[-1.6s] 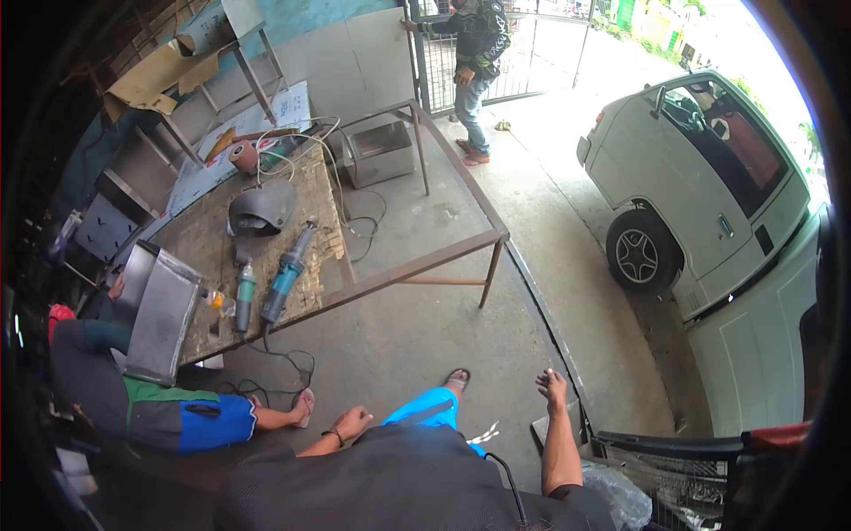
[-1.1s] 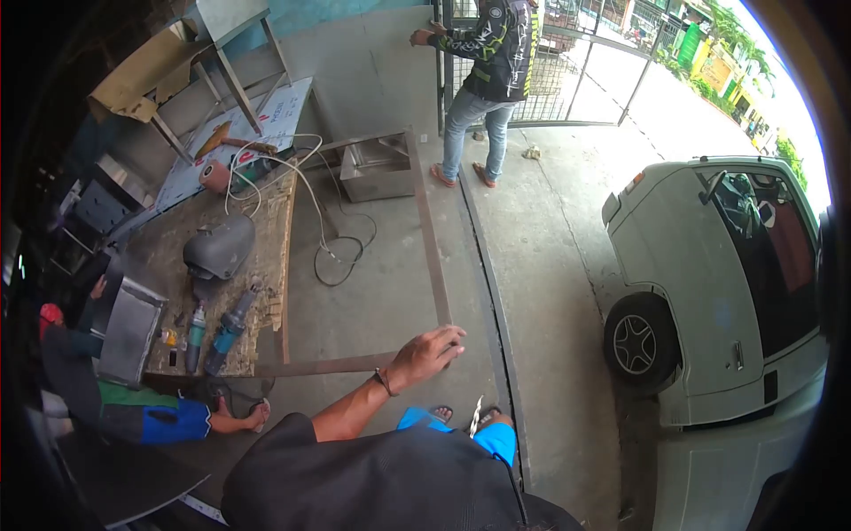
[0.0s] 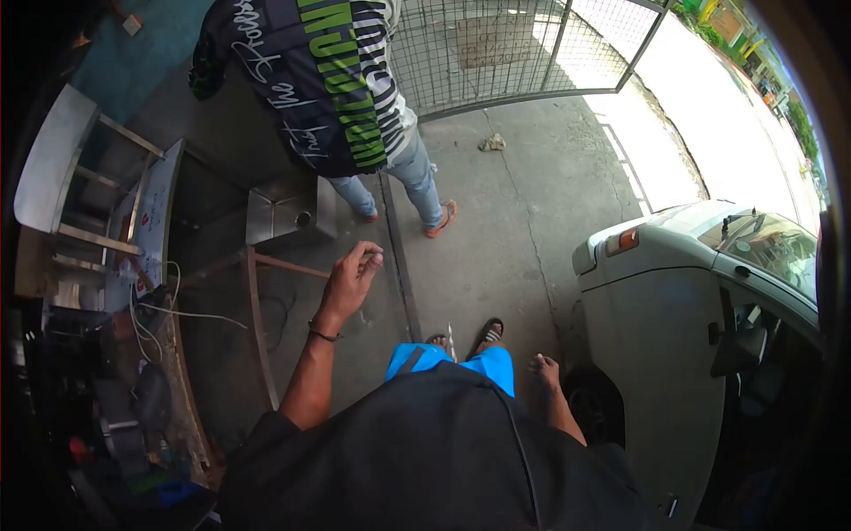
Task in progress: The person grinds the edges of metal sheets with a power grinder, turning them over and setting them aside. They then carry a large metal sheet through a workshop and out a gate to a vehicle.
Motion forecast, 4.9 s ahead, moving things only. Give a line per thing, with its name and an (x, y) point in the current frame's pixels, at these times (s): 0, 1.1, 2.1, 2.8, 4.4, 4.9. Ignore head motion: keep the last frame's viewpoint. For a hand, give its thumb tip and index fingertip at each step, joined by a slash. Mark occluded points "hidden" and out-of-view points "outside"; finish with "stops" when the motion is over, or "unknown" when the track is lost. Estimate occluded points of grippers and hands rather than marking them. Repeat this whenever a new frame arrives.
large gray metal sheet: (219, 135) (219, 135) (219, 135) (373, 13) outside outside
left hand: (382, 255)/(376, 253) (482, 70)/(483, 77) (440, 67)/(441, 74) (426, 48)/(427, 63) outside unknown
right hand: (538, 350)/(533, 355) (558, 150)/(556, 156) (436, 13)/(428, 17) (373, 9)/(371, 14) (417, 8)/(424, 9) unknown

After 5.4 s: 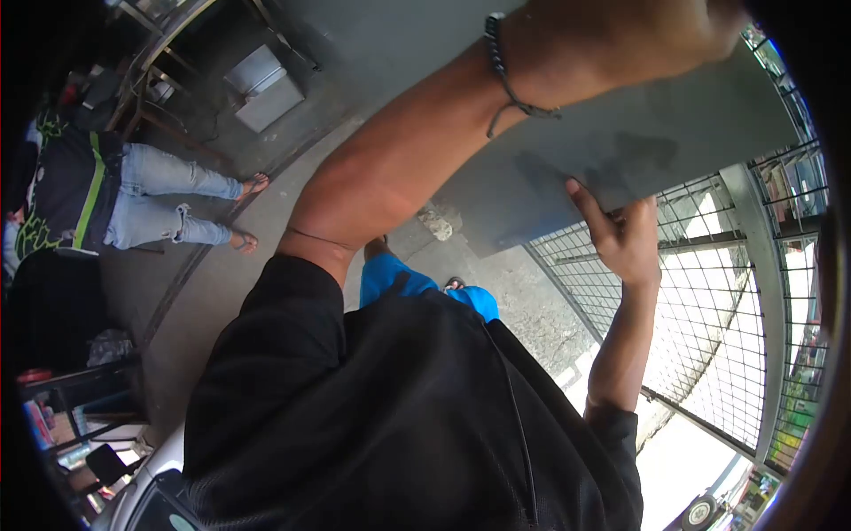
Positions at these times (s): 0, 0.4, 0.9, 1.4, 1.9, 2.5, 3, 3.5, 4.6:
large gray metal sheet: (512, 153) (407, 33) (451, 18) (629, 198) (728, 391) (691, 409) (671, 406) (643, 311) (594, 241)
right hand: (576, 187)/(591, 205) (618, 253)/(630, 243) (601, 279)/(610, 270) (633, 314)/(639, 317) (680, 388)/(683, 385) (672, 406)/(675, 401) (678, 422)/(680, 416) (673, 426)/(674, 416) (686, 379)/(679, 386)

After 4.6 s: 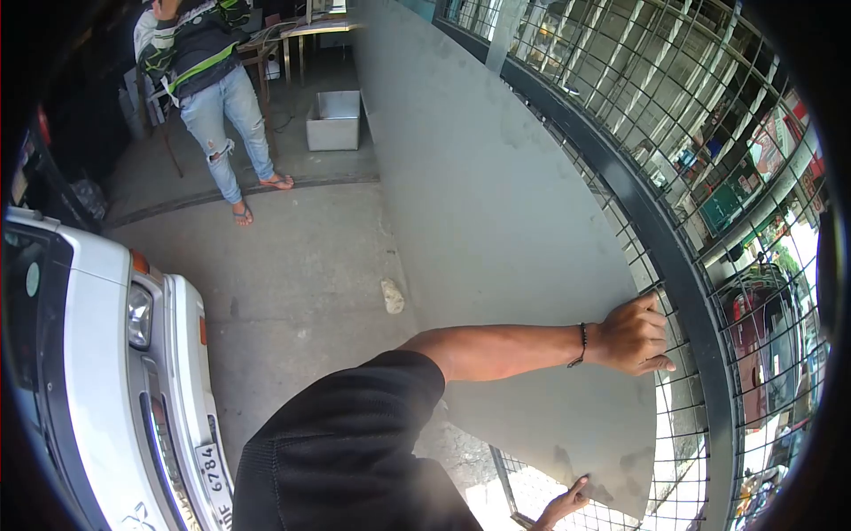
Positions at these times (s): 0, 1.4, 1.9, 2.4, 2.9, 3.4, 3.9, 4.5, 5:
large gray metal sheet: (479, 219) (516, 263) (506, 266) (504, 263) (510, 260) (516, 269) (464, 177) (540, 218) (546, 212)
left hand: (669, 370)/(643, 353) (682, 386)/(654, 382) (689, 386)/(662, 380) (686, 393)/(665, 382) (691, 390)/(671, 379) (694, 385)/(675, 375) (669, 389)/(666, 357) (437, 310)/(432, 304) (309, 368)/(304, 369)
right hand: (585, 477)/(574, 492) (579, 488)/(568, 497) (585, 486)/(570, 501) (588, 485)/(577, 487) (590, 482)/(581, 482) (617, 511)/(600, 518) (681, 405)/(684, 415) (665, 388)/(672, 420) (673, 391)/(671, 418)

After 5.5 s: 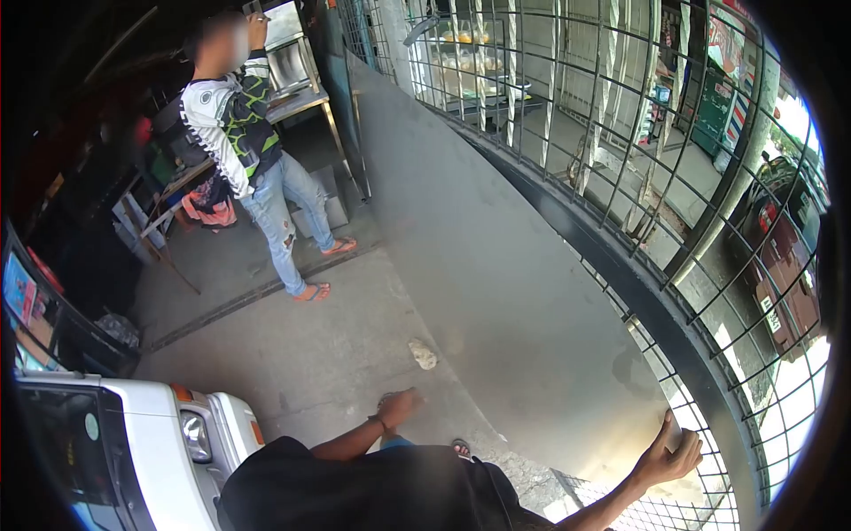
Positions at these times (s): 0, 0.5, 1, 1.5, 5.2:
large gray metal sheet: (485, 279) (459, 267) (458, 273) (457, 277) hidden
left hand: (425, 401)/(418, 399) (625, 400)/(643, 351) unknown

